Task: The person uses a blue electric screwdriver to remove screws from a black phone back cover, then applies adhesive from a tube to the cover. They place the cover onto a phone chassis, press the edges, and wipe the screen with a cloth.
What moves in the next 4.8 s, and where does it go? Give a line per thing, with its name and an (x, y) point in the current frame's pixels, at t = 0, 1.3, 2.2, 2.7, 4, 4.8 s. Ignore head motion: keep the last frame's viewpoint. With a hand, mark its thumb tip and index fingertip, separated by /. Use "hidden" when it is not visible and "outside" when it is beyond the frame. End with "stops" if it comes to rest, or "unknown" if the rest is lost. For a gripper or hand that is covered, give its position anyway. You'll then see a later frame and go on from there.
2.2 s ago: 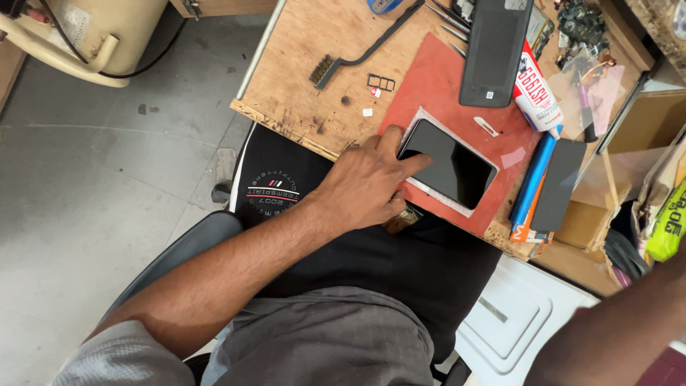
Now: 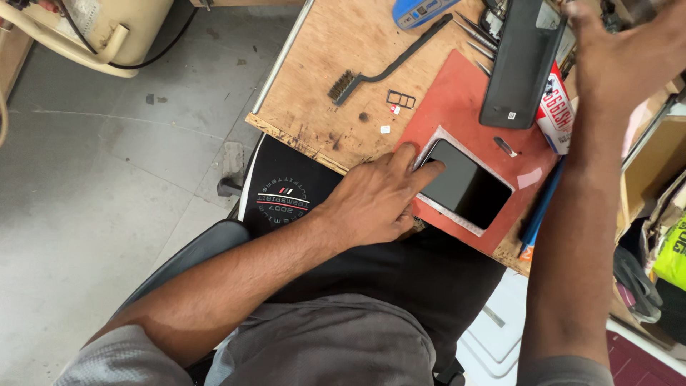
left hand: (402, 203)/(435, 162) (411, 205)/(433, 166) (431, 234)/(465, 194) (431, 237)/(466, 195) (425, 239)/(461, 199) (425, 240)/(455, 203)
right hand: (589, 24)/outside (670, 153)/(665, 152) (464, 223)/(475, 199) (450, 241)/(473, 206) (452, 215)/(485, 183) (452, 225)/(483, 189)

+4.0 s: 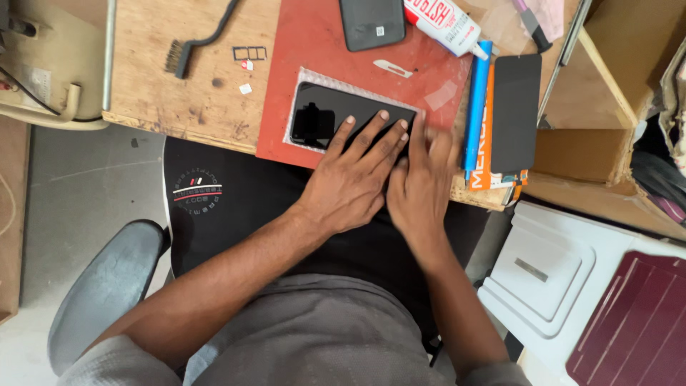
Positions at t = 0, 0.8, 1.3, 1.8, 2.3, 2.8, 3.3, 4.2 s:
right hand: (405, 158)/(422, 112) (410, 170)/(423, 119) (415, 165)/(425, 112) (418, 159)/(425, 106) (417, 155)/(427, 104) (413, 170)/(428, 119) (412, 165)/(425, 117) (411, 155)/(427, 111)

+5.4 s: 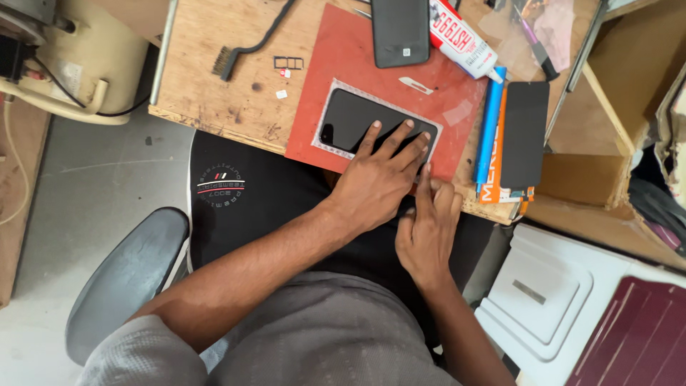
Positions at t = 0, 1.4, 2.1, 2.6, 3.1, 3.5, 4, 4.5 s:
black smartphone: (377, 132) (377, 132) (377, 132) (382, 134) (407, 131) (339, 153) (273, 191) (260, 184)
left hand: (402, 187)/(421, 151) (399, 180)/(426, 149) (408, 156)/(409, 117) (409, 167)/(424, 112) (439, 155)/(420, 121) (409, 165)/(401, 138) (357, 180)/(349, 160) (304, 147)/(304, 141)
right hand: (413, 211)/(428, 164) (430, 156)/(441, 119) (461, 166)/(464, 178) (458, 168)/(458, 155) (474, 171)/(466, 166) (461, 163)/(456, 156) (453, 152)/(437, 176) (340, 185)/(350, 162)

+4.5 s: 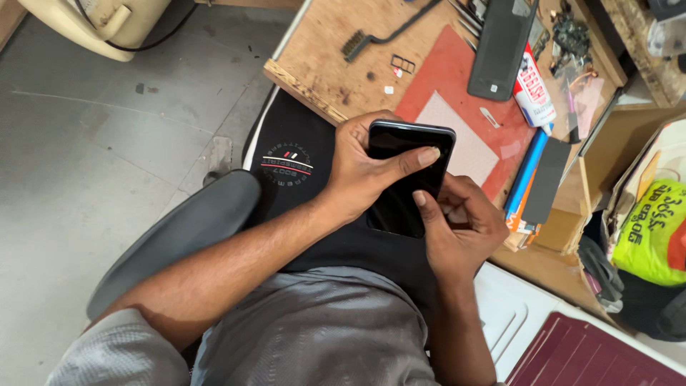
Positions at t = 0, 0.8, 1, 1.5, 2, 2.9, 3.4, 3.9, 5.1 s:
black smartphone: (407, 179) (391, 177) (392, 174) (390, 173) (390, 167) (400, 169) (402, 180) (398, 164) (401, 169)
left hand: (430, 151)/(421, 145) (413, 145)/(414, 135) (416, 137)/(419, 128) (409, 125)/(412, 117) (411, 122)/(411, 112) (420, 124)/(423, 119) (430, 132)/(428, 122) (414, 110)/(422, 106) (421, 117)/(422, 119)
right hand: (421, 192)/(438, 174) (409, 183)/(434, 137) (416, 177)/(438, 125) (413, 212)/(433, 162) (406, 228)/(428, 178) (423, 169)/(447, 111) (426, 145)/(445, 87) (409, 170)/(437, 105) (413, 196)/(444, 138)

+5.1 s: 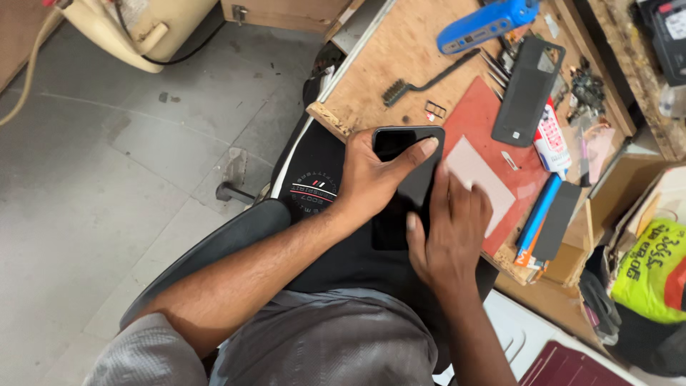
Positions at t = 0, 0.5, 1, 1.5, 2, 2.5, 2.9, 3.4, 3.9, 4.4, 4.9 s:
black smartphone: (405, 190) (399, 179) (401, 187) (403, 195) (406, 193) (411, 206) (412, 207) (415, 203) (412, 198) (398, 174) (410, 166)
left hand: (430, 145)/(429, 146) (418, 129)/(419, 127) (422, 141)/(423, 141) (426, 149)/(429, 143) (430, 150)/(430, 146) (438, 166)/(440, 160) (439, 176)/(442, 169) (444, 182)/(446, 168) (445, 178)/(443, 167) (418, 132)/(417, 127) (436, 165)/(426, 160)
right hand: (408, 215)/(445, 166) (403, 242)/(433, 192) (405, 229)/(439, 176) (409, 196)/(450, 140) (410, 194)/(453, 144) (492, 212)/(497, 201) (462, 194)/(467, 187) (461, 191)/(465, 186) (459, 188)/(462, 182) (418, 211)/(429, 191) (447, 197)/(453, 188)

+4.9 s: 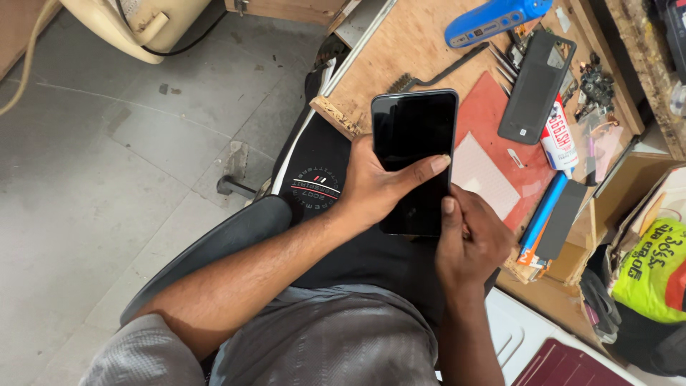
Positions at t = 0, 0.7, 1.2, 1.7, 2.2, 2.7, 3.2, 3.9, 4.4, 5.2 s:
black smartphone: (414, 163) (406, 149) (399, 142) (393, 131) (392, 130) (396, 138) (395, 137) (486, 181) (422, 199) (414, 207)
left hand: (440, 163)/(430, 158) (435, 142)/(424, 139) (425, 133)/(421, 129) (419, 119)/(412, 112) (416, 123)/(409, 121) (419, 129)/(412, 121) (422, 128)/(417, 120) (370, 137)/(451, 157) (444, 209)/(432, 183) (444, 210)/(441, 180)
right hand: (450, 195)/(456, 186) (422, 237)/(440, 197) (400, 232)/(442, 180) (402, 214)/(439, 166) (392, 206)/(460, 156) (399, 193)/(438, 149) (434, 180)/(454, 144) (525, 171)/(536, 149) (447, 193)/(463, 169) (473, 178)/(468, 168)

